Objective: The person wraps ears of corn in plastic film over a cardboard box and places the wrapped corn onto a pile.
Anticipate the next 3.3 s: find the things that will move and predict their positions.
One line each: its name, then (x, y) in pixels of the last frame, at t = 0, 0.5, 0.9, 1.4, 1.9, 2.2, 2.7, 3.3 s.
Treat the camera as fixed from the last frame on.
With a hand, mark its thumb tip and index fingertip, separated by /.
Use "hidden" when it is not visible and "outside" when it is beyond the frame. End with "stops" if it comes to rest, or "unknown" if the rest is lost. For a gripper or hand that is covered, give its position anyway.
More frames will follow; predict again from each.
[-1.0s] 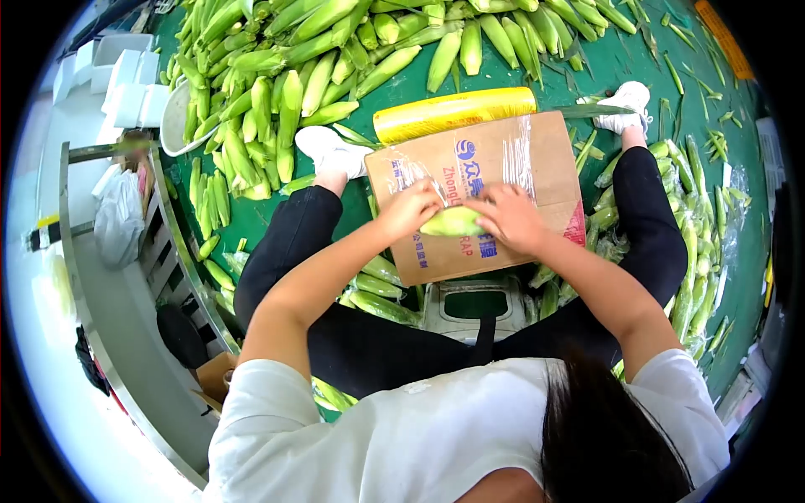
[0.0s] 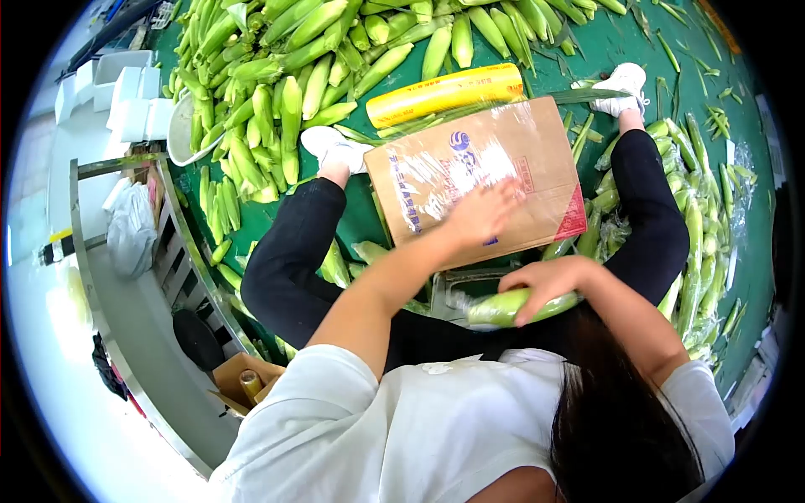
green ear of corn: (522, 306) (572, 271) (423, 246) hidden hidden hidden hidden hidden
green ear of corn: (462, 39) (462, 39) (462, 39) (461, 40) (467, 125) (472, 163) (437, 174) (452, 208)
clear plastic film: (459, 176) (468, 172) (468, 172) (468, 172) (468, 172) (517, 159) (455, 145) (467, 157)
left hand: (508, 221)/(523, 197) (509, 288)/(525, 270) (404, 272)/(416, 274) (377, 280)/(394, 269) (436, 153)/(436, 107) (450, 188)/(460, 152) (435, 213)/(433, 204) (440, 194)/(443, 182)
right hand: (519, 326)/(503, 299) (574, 257)/(547, 261) (474, 228)/(455, 213) (450, 50)/(474, 34) (555, 172)/(569, 170) (564, 198)/(559, 197) (468, 185)/(444, 151) (468, 187)/(460, 172)

